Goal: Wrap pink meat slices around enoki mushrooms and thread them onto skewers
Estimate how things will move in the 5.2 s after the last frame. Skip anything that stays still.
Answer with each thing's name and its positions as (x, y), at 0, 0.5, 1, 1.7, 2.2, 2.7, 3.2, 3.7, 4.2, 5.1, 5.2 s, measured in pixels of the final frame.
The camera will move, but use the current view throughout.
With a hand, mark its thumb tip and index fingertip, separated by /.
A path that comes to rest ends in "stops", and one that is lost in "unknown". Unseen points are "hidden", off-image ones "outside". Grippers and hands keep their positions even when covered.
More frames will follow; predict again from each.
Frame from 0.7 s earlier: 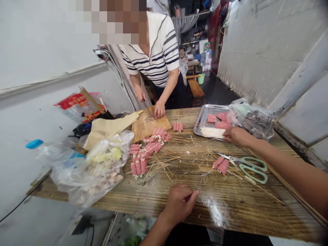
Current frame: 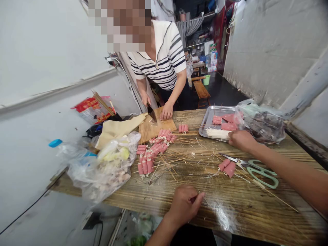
small enoki mushroom bundle: hidden hidden hidden (227, 121) (211, 116) (176, 187) (171, 198) (165, 211) (181, 225) (202, 212) (205, 211)
pink meat slice: hidden hidden hidden hidden hidden hidden hidden (213, 137) (202, 190) (209, 192) (211, 196)
left hand: (202, 192)/(193, 205) (203, 193)/(196, 207) (219, 160)/(221, 159) (230, 122)/(229, 120) (220, 111)/(219, 114) (179, 184)/(180, 185) (176, 196)/(178, 196) (166, 205)/(170, 198) (187, 215)/(190, 222) (222, 209)/(220, 214) (224, 209)/(222, 212)

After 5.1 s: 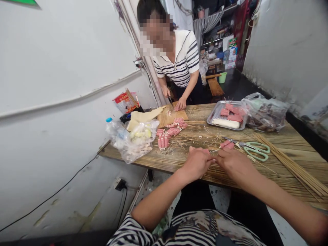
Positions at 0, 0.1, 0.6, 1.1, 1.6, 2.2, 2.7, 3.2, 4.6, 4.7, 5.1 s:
small enoki mushroom bundle: (201, 159) (203, 158) (211, 153) (210, 154) (207, 155) (207, 155) (207, 157) (206, 157) hidden hidden hidden
pink meat slice: (208, 152) (208, 153) (213, 160) (213, 160) (213, 160) (213, 160) (205, 152) stops
left hand: (215, 161)/(214, 165) (216, 160)/(216, 164) (210, 152)/(214, 148) (208, 157)/(214, 156) (204, 157)/(206, 155) (204, 157)/(209, 154) (206, 159)/(208, 159) (206, 160)/(207, 161) (207, 157)/(209, 159) (207, 157)/(208, 159) (207, 157)/(209, 156)
right hand: (217, 159)/(218, 163) (216, 158)/(217, 163) (212, 153)/(212, 156) (209, 153)/(211, 158) (207, 155)/(209, 157) (207, 153)/(209, 157) (208, 155)/(207, 160) (209, 162)/(210, 164) unknown

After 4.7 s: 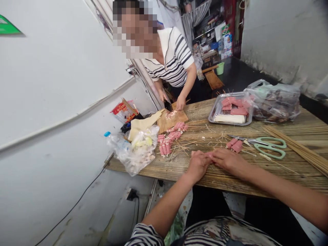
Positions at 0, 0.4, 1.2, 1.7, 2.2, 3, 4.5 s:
left hand: (213, 161)/(215, 163) (213, 161)/(216, 160) (213, 161)/(214, 161) (213, 161)/(214, 161) (212, 161)/(213, 161) (212, 161)/(211, 162) (210, 159)/(209, 159)

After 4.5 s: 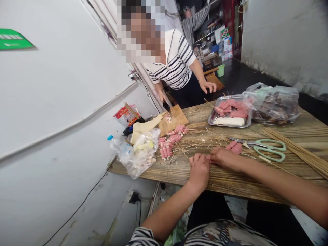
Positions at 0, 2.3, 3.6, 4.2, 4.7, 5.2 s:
skewer with pink meat rolls: (234, 148) (234, 148) (234, 148) (234, 148) (235, 150) (229, 171)
left hand: (210, 162)/(209, 162) (210, 160)/(209, 162) (211, 155)/(210, 158) (212, 155)/(213, 155) (212, 153)/(212, 157) (213, 153)/(211, 158)
right hand: (209, 161)/(213, 164) (208, 158)/(210, 160) (211, 153)/(211, 155) (265, 164)/(267, 163) (266, 165)/(265, 162) (270, 196)/(261, 187)

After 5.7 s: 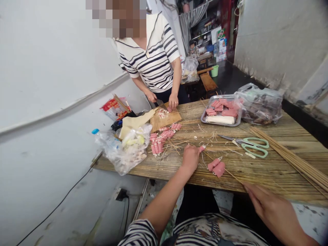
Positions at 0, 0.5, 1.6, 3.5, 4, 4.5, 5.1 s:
skewer with pink meat rolls: (217, 167) (217, 166) (208, 158) (205, 154) stops
left hand: (204, 148)/(201, 155) (204, 148)/(202, 154) (203, 148)/(202, 155) (202, 155)/(202, 151) (200, 156)/(200, 151) (201, 155)/(201, 151) (205, 154)/(207, 148)
right hand: (250, 193)/(243, 184) (248, 191)/(241, 183) (237, 175)/(228, 170) unknown

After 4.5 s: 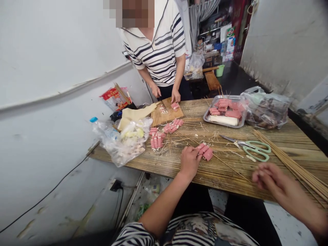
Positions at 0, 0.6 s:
right hand: (260, 173)/(256, 171) (211, 147)/(209, 150)

